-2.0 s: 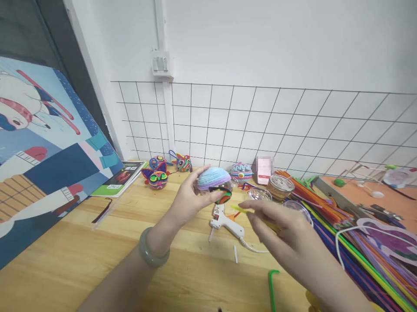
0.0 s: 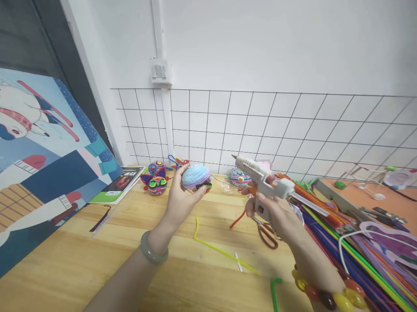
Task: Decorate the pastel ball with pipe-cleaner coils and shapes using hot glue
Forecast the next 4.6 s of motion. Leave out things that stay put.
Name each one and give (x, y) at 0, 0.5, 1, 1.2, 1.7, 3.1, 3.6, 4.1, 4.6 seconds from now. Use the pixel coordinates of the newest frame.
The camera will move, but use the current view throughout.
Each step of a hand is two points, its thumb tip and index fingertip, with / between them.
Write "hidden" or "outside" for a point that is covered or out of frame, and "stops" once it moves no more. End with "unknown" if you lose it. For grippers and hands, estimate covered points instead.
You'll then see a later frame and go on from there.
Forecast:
pastel pipe-cleaner-covered ball: (195, 178) (194, 178) (194, 177) (194, 178) (194, 177) (194, 177) (194, 176) (188, 174) (188, 172)
white hot glue gun: (263, 179) (242, 190) (239, 191) (239, 192) (239, 192) (243, 191) (245, 190) (244, 190) (220, 212)
left hand: (206, 186)/(190, 165) (203, 184)/(188, 166) (203, 187)/(189, 165) (204, 187)/(189, 166) (203, 186)/(189, 165) (203, 185)/(189, 165) (204, 184)/(189, 165) (199, 179)/(182, 162) (198, 179)/(181, 161)
right hand: (254, 192)/(245, 195) (240, 204)/(237, 217) (238, 205)/(250, 234) (238, 205)/(249, 234) (239, 205)/(239, 221) (241, 204)/(256, 232) (242, 202)/(257, 232) (241, 198)/(238, 204) (233, 218)/(227, 213)

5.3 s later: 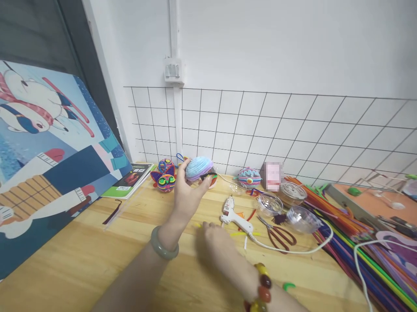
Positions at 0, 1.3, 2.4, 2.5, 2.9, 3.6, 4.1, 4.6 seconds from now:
pastel pipe-cleaner-covered ball: (199, 170) (233, 194) (234, 196) (235, 197) (236, 197) (234, 199) stops
yellow pipe cleaner: (235, 233) (255, 198) (251, 201) (251, 201) (251, 200) (251, 200) (257, 198) (254, 198)
left hand: (211, 176)/(192, 159) (244, 204)/(231, 181) (246, 207)/(234, 182) (246, 208)/(234, 183) (241, 202)/(235, 182) (237, 199)/(232, 185) (235, 195)/(230, 184) (234, 195)/(229, 184)
right hand: (213, 241)/(205, 237) (257, 204)/(249, 202) (260, 210)/(243, 203) (260, 211)/(243, 204) (263, 209)/(243, 203) (256, 209)/(242, 203) (258, 208)/(251, 204) (257, 207)/(249, 205)

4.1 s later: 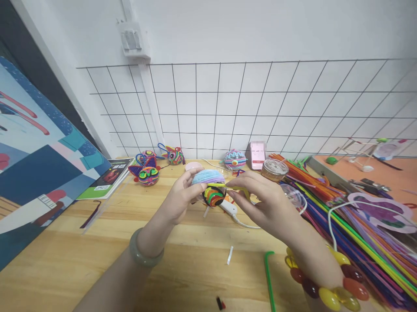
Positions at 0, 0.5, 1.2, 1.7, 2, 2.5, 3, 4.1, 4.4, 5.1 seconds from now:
left hand: (210, 182)/(207, 170) (209, 182)/(207, 170) (207, 182)/(207, 169) (206, 180)/(206, 167) (207, 180)/(207, 169) (207, 181)/(208, 171) (212, 184)/(209, 173) (213, 182)/(212, 177) stops
right hand: (233, 192)/(226, 189) (233, 192)/(224, 191) (232, 193)/(223, 190) (233, 193)/(222, 188) (233, 193)/(222, 187) (233, 192)/(222, 188) (232, 194)/(217, 187) (230, 193)/(217, 185) (231, 193)/(222, 189) (231, 192)/(222, 187)

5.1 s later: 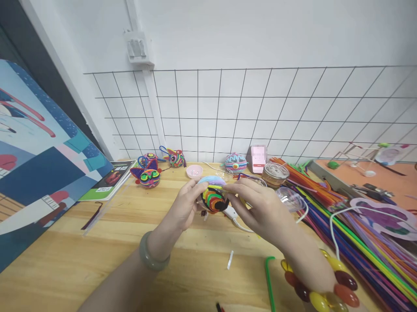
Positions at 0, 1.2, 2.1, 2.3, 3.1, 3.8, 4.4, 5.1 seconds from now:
pastel pipe-cleaner-covered ball: (212, 192) (211, 190) (212, 194) (212, 194) (214, 197) (215, 198) (215, 199) (218, 204)
yellow pipe cleaner: (218, 188) (226, 186) (220, 189) (220, 191) (222, 196) (223, 197) (225, 200) (226, 202)
left hand: (210, 182)/(214, 180) (204, 178)/(213, 178) (207, 179)/(217, 184) (205, 180)/(215, 184) (205, 182)/(217, 186) (206, 183)/(217, 186) (208, 184)/(219, 188) (212, 189)/(224, 196)
right hand: (231, 196)/(223, 190) (234, 192)/(228, 188) (235, 196)/(225, 195) (235, 199)/(223, 199) (234, 203)/(223, 204) (233, 206)/(226, 209) (231, 207)/(230, 213) (235, 210)/(232, 220)

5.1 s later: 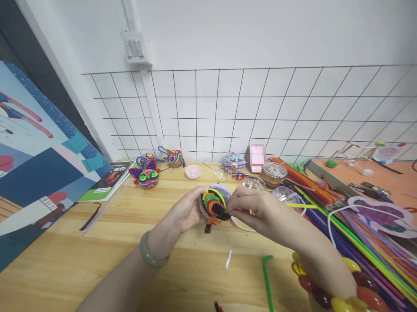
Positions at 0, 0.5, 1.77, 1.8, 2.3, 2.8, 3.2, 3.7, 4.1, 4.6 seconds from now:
pastel pipe-cleaner-covered ball: (216, 204) (216, 204) (216, 195) (216, 195) (220, 195) (216, 196) (215, 197) (211, 200) (204, 190) (174, 172)
yellow pipe cleaner: (223, 202) (224, 202) (220, 196) (220, 196) (220, 198) (222, 198) (223, 198) (233, 189) (227, 180) (185, 149)
left hand: (210, 189)/(222, 195) (212, 190)/(224, 197) (217, 191)/(213, 179) (217, 191)/(213, 179) (208, 183)/(216, 180) (221, 191)/(214, 182) (219, 189)/(212, 182) (211, 184)/(218, 185) (197, 177)/(206, 178) (165, 162)/(172, 160)
right hand: (233, 210)/(229, 219) (233, 210)/(231, 221) (225, 195)/(236, 204) (224, 195)/(236, 205) (226, 194)/(239, 203) (224, 195)/(235, 205) (229, 200)/(232, 205) (238, 189)/(232, 188) (252, 181)/(249, 182) (238, 202)/(232, 202)

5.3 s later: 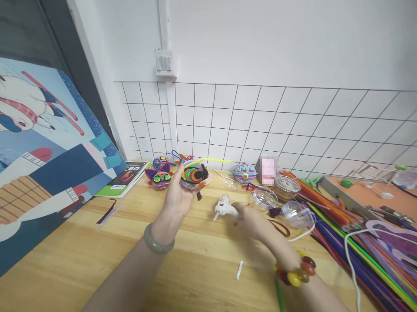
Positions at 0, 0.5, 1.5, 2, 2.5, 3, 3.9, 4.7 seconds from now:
pastel pipe-cleaner-covered ball: (194, 176) (186, 169) (197, 175) (198, 176) (199, 176) (199, 176) (200, 176) (192, 171)
white hot glue gun: (225, 208) (268, 187) (259, 190) (259, 190) (261, 188) (264, 188) (268, 187) (213, 232)
yellow pipe cleaner: (208, 159) (203, 163) (211, 173) (212, 174) (212, 175) (214, 175) (217, 175) (216, 167)
left hand: (185, 163)/(192, 164) (185, 163)/(184, 159) (199, 168)/(192, 162) (200, 167)/(195, 163) (201, 167)/(197, 164) (201, 168)/(197, 163) (199, 166)/(199, 163) (188, 162)/(190, 158)
right hand: (239, 219)/(232, 209) (266, 206)/(268, 229) (250, 207)/(248, 212) (248, 206)/(245, 211) (250, 206)/(250, 212) (250, 207)/(250, 214) (252, 207)/(253, 216) (224, 246)/(215, 239)

